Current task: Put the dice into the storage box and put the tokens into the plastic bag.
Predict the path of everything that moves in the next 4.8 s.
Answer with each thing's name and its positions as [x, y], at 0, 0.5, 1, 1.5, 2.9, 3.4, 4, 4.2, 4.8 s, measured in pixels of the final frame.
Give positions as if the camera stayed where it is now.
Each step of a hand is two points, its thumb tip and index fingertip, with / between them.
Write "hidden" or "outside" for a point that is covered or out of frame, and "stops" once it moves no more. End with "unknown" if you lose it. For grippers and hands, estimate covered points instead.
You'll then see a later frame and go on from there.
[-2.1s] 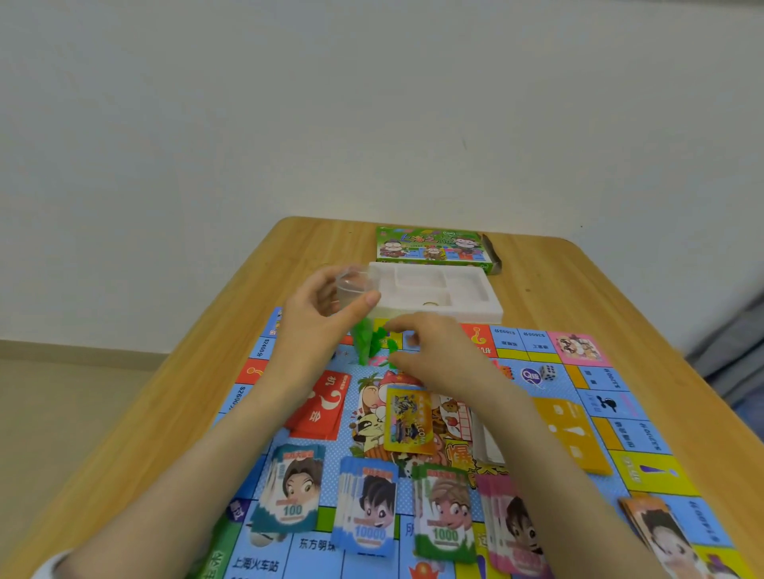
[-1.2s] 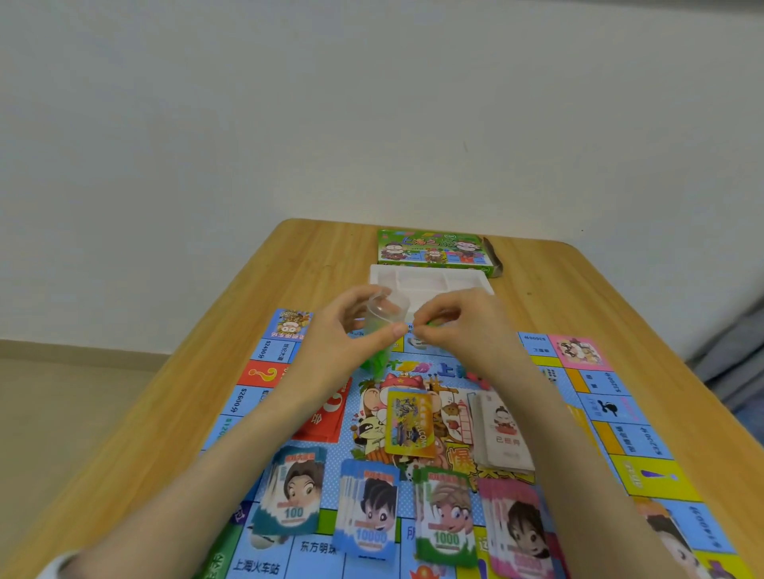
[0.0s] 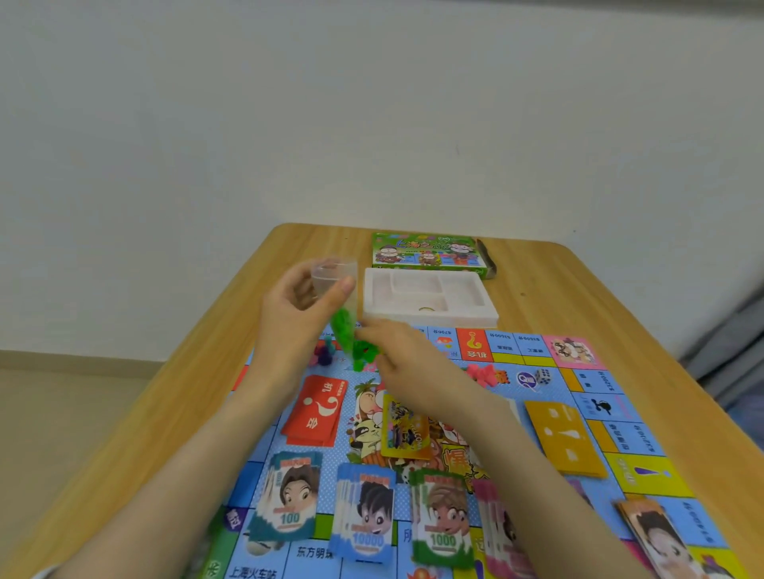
clear plastic bag: [339, 301] [350, 315] [361, 322] [368, 332] [370, 330] [362, 322] [366, 324] [366, 326] [371, 333]
bunch of green tokens: [365, 352] [395, 351] [397, 354] [424, 313] hidden hidden hidden hidden hidden
bunch of green tokens: hidden hidden hidden [399, 355] [399, 355] [406, 354] [412, 351] [418, 344] [394, 301]
left hand: [354, 281]/[347, 260] [368, 296]/[363, 274] [382, 310]/[373, 280] [398, 323]/[381, 293] [392, 318]/[384, 289] [383, 310]/[374, 283] [388, 317]/[379, 285] [388, 319]/[379, 287] [405, 336]/[388, 299]
right hand: [384, 350]/[345, 324] [392, 355]/[378, 347] [405, 355]/[379, 345] [411, 313]/[406, 308] [407, 279]/[390, 272] [406, 355]/[388, 356] [415, 353]/[396, 354] [417, 348]/[400, 347] [384, 309]/[375, 305]

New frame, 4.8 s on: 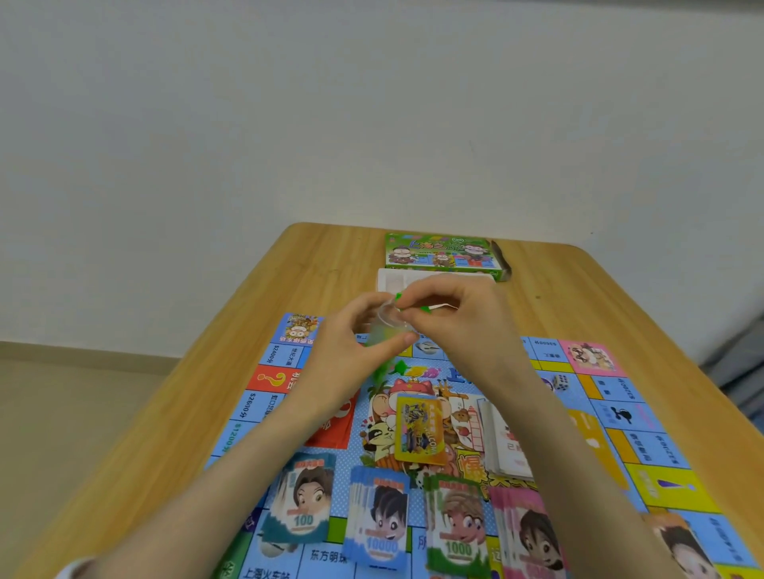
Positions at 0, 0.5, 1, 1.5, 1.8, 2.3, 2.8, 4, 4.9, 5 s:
clear plastic bag: [386, 334] [385, 338] [386, 337] [384, 335] [386, 333] [361, 317] [359, 319] [321, 291] [393, 339] [388, 336]
bunch of green tokens: [412, 303] [394, 307] hidden hidden hidden hidden hidden hidden hidden hidden
left hand: [421, 338]/[403, 300] [418, 339]/[410, 306] [419, 339]/[406, 299] [412, 333]/[408, 302] [413, 329]/[402, 296] [379, 292]/[366, 278] [383, 293]/[369, 276] [333, 257]/[321, 248] [412, 333]/[410, 302] [408, 324]/[403, 293]
right hand: [400, 311]/[392, 307] [409, 310]/[387, 309] [409, 301]/[395, 302] [390, 306]/[394, 310] [413, 284]/[403, 283] [378, 371]/[361, 355] [358, 369]/[350, 361] [395, 352]/[380, 354] [397, 293]/[391, 288] [408, 280]/[396, 275]

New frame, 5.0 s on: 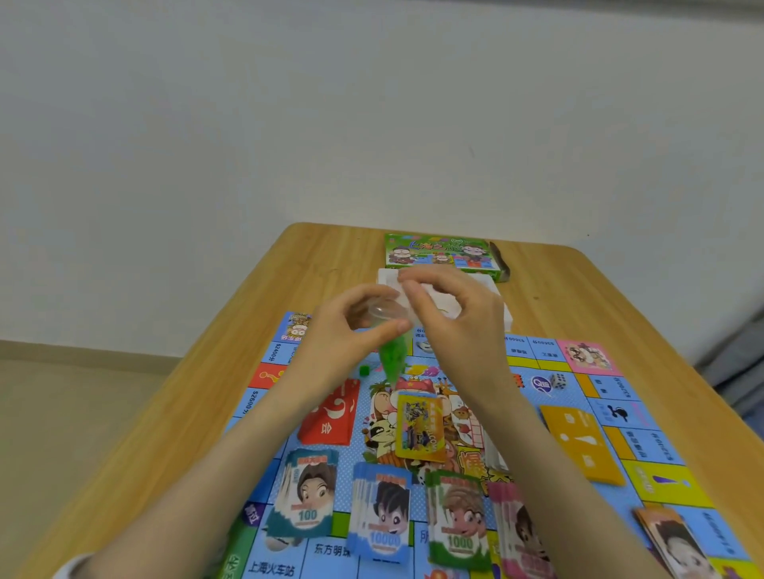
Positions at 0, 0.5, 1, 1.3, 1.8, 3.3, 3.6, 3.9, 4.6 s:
clear plastic bag: [390, 334] [337, 295] [391, 338] [389, 340] [387, 334] [389, 337] [389, 339] [388, 338] [383, 333]
small green token: [364, 371] [366, 371] [437, 293] [396, 310] hidden hidden hidden hidden hidden
bunch of pink tokens: [495, 378] [495, 378] [495, 378] [495, 378] [495, 378] [392, 283] [396, 285] [392, 312] hidden
left hand: [410, 323]/[405, 292] [351, 263]/[343, 246] [412, 327]/[406, 300] [405, 337]/[405, 301] [406, 334]/[400, 296] [406, 340]/[404, 300] [403, 342]/[398, 300] [403, 340]/[400, 302] [404, 335]/[393, 292]
right hand: [411, 279]/[399, 274] [370, 367]/[350, 362] [436, 298]/[435, 289] [396, 304]/[386, 300] [477, 382]/[481, 361] [388, 289]/[389, 277] [394, 293]/[392, 283] [395, 303]/[390, 291] [489, 380]/[493, 377]

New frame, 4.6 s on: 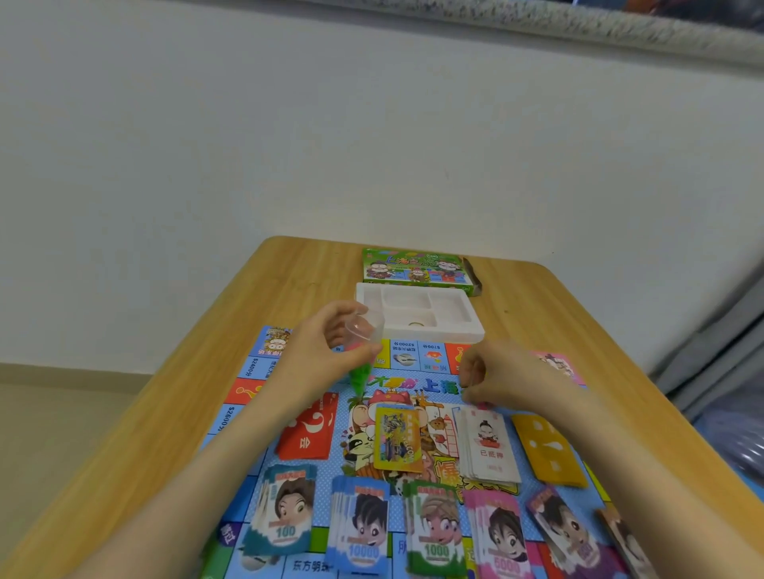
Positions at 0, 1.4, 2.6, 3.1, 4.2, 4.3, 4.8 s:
clear plastic bag: [362, 346] [362, 351] [387, 370] [389, 367] [396, 362] [400, 367] [401, 352]
left hand: [382, 348]/[372, 307] [380, 355]/[362, 325] [387, 333]/[393, 330] [379, 325]/[387, 327] [394, 331]/[398, 328] [406, 348]/[411, 346] [409, 365]/[412, 343]
right hand: [463, 391]/[467, 388] [351, 353]/[363, 342] [388, 332]/[386, 332] [399, 326]/[396, 333] [413, 320]/[413, 332] [413, 318]/[413, 331] [399, 318]/[405, 324]

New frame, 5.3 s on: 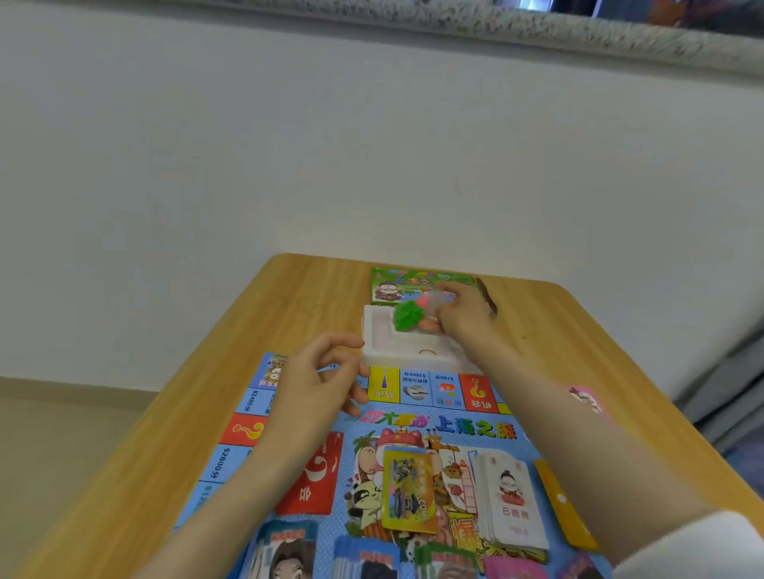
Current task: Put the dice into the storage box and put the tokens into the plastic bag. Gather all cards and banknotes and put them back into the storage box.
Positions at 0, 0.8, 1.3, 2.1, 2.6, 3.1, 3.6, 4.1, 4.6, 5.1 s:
clear plastic bag: [418, 310] [401, 321] [415, 323] stops
orange banknote stack: outside outside outside outside outside outside [460, 484] [398, 416] [388, 405] [401, 464]
purple banknote stack: [583, 568] [583, 568] [583, 568] [583, 568] [583, 568] [583, 568] [438, 553] [438, 552] [425, 555] [451, 429]
left hand: [350, 357]/[366, 347] [343, 356]/[364, 351] [351, 364]/[371, 364] [378, 379]/[390, 378] [376, 377]/[391, 375] [383, 385]/[396, 383] [445, 411]/[478, 429] [412, 383]/[438, 388] [398, 371]/[429, 378] [441, 436]/[453, 424]
right hand: [434, 304]/[435, 287] [424, 322]/[411, 310] [431, 322]/[423, 302] outside outside outside [435, 446]/[452, 424] [434, 463]/[462, 460] [411, 557]/[434, 518] [445, 443]/[482, 446]

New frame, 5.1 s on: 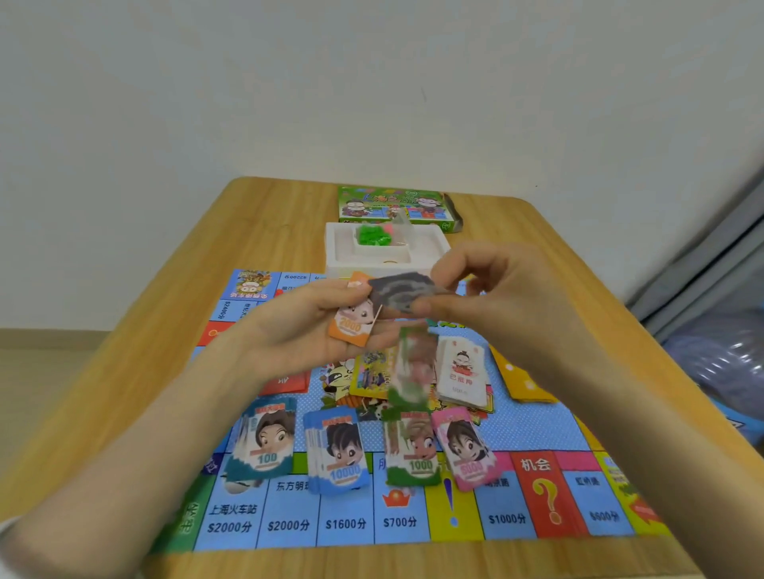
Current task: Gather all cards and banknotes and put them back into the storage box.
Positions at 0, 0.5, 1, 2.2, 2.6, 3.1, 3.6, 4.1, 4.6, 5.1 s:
orange banknote stack: [356, 313] [356, 303] [350, 299] hidden hidden hidden hidden hidden hidden hidden
purple banknote stack: [403, 293] [368, 317] [368, 315] [351, 307] [358, 314] [359, 330] [344, 299] [350, 304] [348, 306] [355, 305]
single green banknote: [414, 364] [457, 547] [457, 547] hidden [454, 439] [367, 303] [352, 311] [357, 315] stops
pink banknote stack: [466, 446] [466, 446] [466, 446] [466, 446] [466, 446] [466, 446] [466, 446] [471, 449] [478, 454] [469, 358]
green banknote stack: [412, 448] [412, 448] [412, 448] [412, 448] [412, 448] [412, 448] [412, 448] [412, 448] [418, 464] [421, 479]
left hand: [398, 304]/[410, 300] [369, 290]/[394, 299] [382, 306]/[411, 298] [379, 263]/[377, 299] [383, 262]/[388, 311] [358, 254]/[425, 300] [382, 278]/[377, 307] [390, 283]/[380, 312] [389, 282]/[379, 313] [396, 283]/[382, 321]
right hand: [401, 310]/[431, 305] [382, 303]/[394, 316] [397, 322]/[375, 317] unknown

